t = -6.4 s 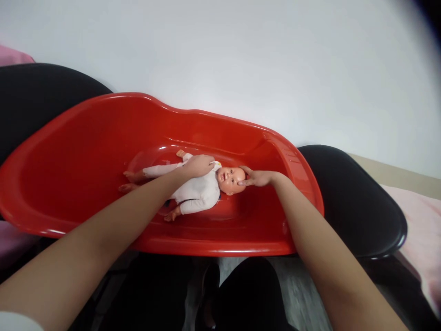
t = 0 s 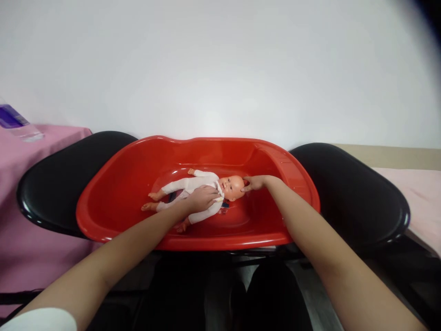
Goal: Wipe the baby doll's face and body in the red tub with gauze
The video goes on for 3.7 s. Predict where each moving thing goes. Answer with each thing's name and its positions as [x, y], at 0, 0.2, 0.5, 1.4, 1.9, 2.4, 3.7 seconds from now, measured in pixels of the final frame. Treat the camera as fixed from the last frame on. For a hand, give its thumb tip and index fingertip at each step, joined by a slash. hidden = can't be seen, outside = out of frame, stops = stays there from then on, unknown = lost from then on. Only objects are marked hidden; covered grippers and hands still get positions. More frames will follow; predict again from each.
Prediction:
white patterned gauze cloth: [215, 191] [220, 203] [222, 208] [202, 174] [198, 171] [195, 184] [201, 185]
left hand: [217, 201]/[223, 199] [221, 209]/[228, 212] [221, 215]/[228, 220] [194, 172]/[201, 167] [187, 169]/[191, 161] [188, 171]/[191, 166] [215, 201]/[217, 183]
right hand: [240, 193]/[237, 182] [237, 194]/[233, 174] stops

